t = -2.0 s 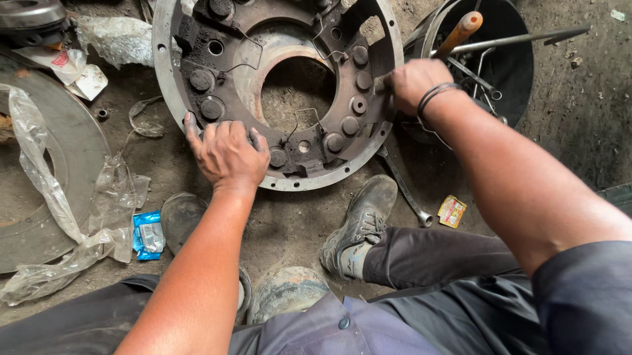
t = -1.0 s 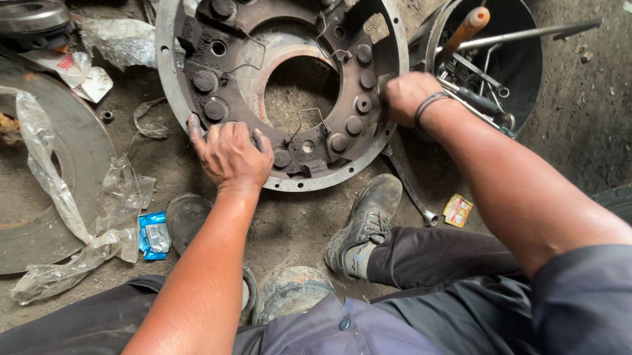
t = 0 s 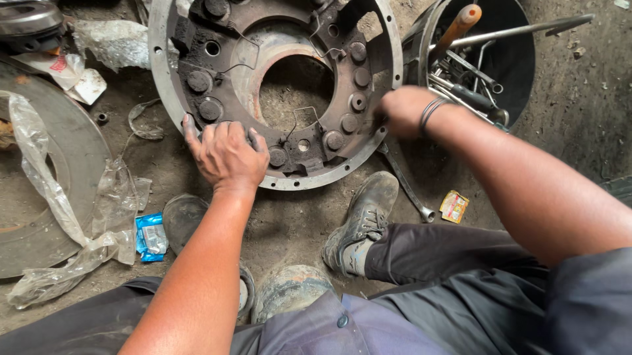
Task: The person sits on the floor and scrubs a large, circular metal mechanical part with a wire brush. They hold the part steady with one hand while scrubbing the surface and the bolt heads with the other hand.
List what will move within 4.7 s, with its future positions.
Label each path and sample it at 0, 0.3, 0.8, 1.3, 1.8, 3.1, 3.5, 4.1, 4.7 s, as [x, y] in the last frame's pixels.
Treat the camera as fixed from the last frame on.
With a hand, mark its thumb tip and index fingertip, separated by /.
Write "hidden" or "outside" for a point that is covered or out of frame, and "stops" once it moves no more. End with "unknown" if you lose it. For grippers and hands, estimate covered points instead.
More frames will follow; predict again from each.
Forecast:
small wire brush: [379, 117] [380, 121] [381, 82] [374, 92] [379, 83] [374, 105] [383, 86] [402, 106] [404, 96]
left hand: [252, 131]/[242, 138] [252, 131]/[242, 138] [252, 130]/[241, 137] [254, 130]/[242, 136] [253, 130]/[242, 138] [253, 134]/[243, 141] [256, 129]/[245, 135] [259, 129]/[248, 138] [240, 136]/[204, 113]
right hand: [393, 123]/[380, 120] [386, 136]/[375, 124] [394, 99]/[390, 95] [380, 108]/[385, 104] [384, 99]/[392, 95] [383, 125]/[388, 117] [396, 105]/[393, 99] [408, 120]/[406, 114] [401, 112]/[406, 99]

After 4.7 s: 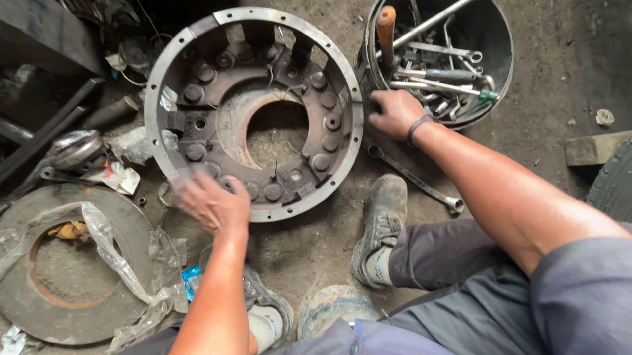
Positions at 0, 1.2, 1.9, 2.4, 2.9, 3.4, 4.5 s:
large circular metal clutch housing: [256, 115] [256, 101] [254, 100] [252, 103] stops
small wire brush: [369, 103] [315, 170] [348, 89] [349, 119] [350, 100] [342, 92] [350, 96]
left hand: [229, 177]/[195, 167] [180, 131]/[149, 124] [309, 169]/[290, 152] [307, 174]/[290, 159] [306, 174]/[289, 161] stops
right hand: [370, 118]/[374, 105] [319, 178]/[339, 175] [365, 90]/[367, 93] [365, 115]/[360, 112] [362, 118]/[362, 113] [351, 110]/[358, 107] [363, 109]/[362, 105]

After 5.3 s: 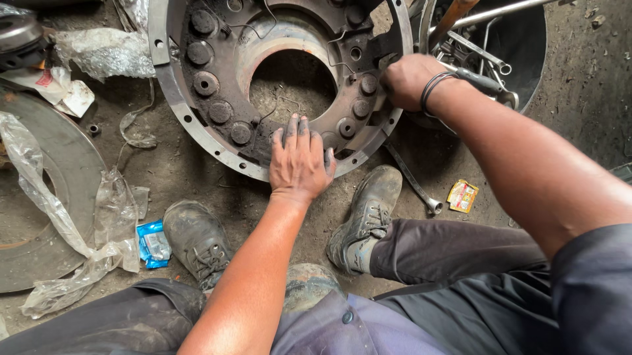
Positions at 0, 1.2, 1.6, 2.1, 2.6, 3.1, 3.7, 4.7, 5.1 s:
small wire brush: [384, 75] [385, 74] [376, 88] [378, 81] [378, 89] [386, 65] [384, 74] [384, 66] [389, 64]
right hand: [397, 90]/[400, 88] [394, 95]/[396, 92] [390, 98]/[395, 101] [390, 95]/[397, 102] [389, 96]/[397, 100] [392, 96]/[391, 89] [393, 94]/[394, 90] [393, 91]/[397, 90] [402, 83]/[407, 82]

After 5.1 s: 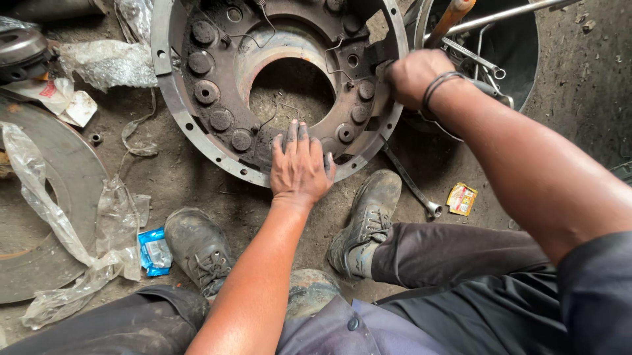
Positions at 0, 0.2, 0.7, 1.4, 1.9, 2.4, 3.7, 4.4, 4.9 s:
small wire brush: [386, 72] [387, 73] [380, 105] [370, 98] [380, 95] [373, 120] [350, 133] [357, 141] [362, 132]
right hand: [399, 91]/[403, 90] [399, 95]/[395, 91] [397, 109]/[392, 106] [389, 113]/[393, 109] [392, 103]/[397, 100] [384, 129]/[384, 125] [358, 146]/[364, 139] [368, 135]/[373, 133] [372, 142]/[373, 138]

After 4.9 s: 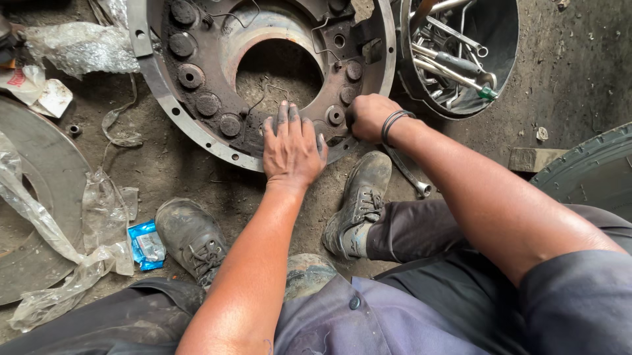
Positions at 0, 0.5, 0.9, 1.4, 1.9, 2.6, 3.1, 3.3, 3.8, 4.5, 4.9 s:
large circular metal clutch housing: [263, 44] [261, 44] [260, 44] [261, 46] [261, 42] [258, 42] [259, 42] [259, 44] [263, 43] [279, 60] [271, 25]
small wire brush: [351, 115] [360, 101] [350, 112] [366, 99] [350, 111] [348, 113] outside [377, 43] [384, 42] [363, 99] [357, 89]
left hand: [318, 134]/[302, 125] [318, 134]/[302, 125] [316, 134]/[301, 125] [316, 134]/[302, 127] [315, 133]/[302, 127] [316, 132]/[301, 124] [315, 133]/[300, 120] [316, 134]/[301, 122] [320, 136]/[304, 122] [332, 162]/[319, 137] [311, 131]/[310, 128]
right hand: [360, 125]/[362, 120] [363, 120]/[368, 115] [364, 119]/[365, 117] [373, 115]/[368, 109] [362, 116]/[365, 114] [356, 124]/[354, 116] [389, 5]/[398, 16] [401, 37]/[406, 38] [401, 50]/[400, 50] [363, 104]/[363, 99] [357, 100]/[358, 92]

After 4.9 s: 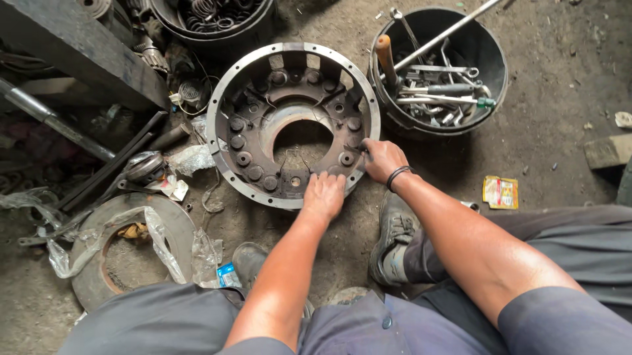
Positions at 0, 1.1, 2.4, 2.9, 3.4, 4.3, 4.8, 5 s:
large circular metal clutch housing: [293, 126] [283, 140] [277, 137] stops
small wire brush: [361, 147] [361, 160] [353, 165] [334, 176] [347, 162] [350, 159] [327, 183] [336, 172]
left hand: [337, 186]/[339, 184] [302, 185]/[285, 177] [296, 188]/[275, 180] stops
right hand: [363, 154]/[364, 148] [369, 164]/[369, 158] [359, 173]/[359, 173] [341, 185]/[345, 184] [353, 173]/[359, 168] [352, 170]/[358, 167] [335, 194]/[334, 194] [346, 182]/[346, 181]

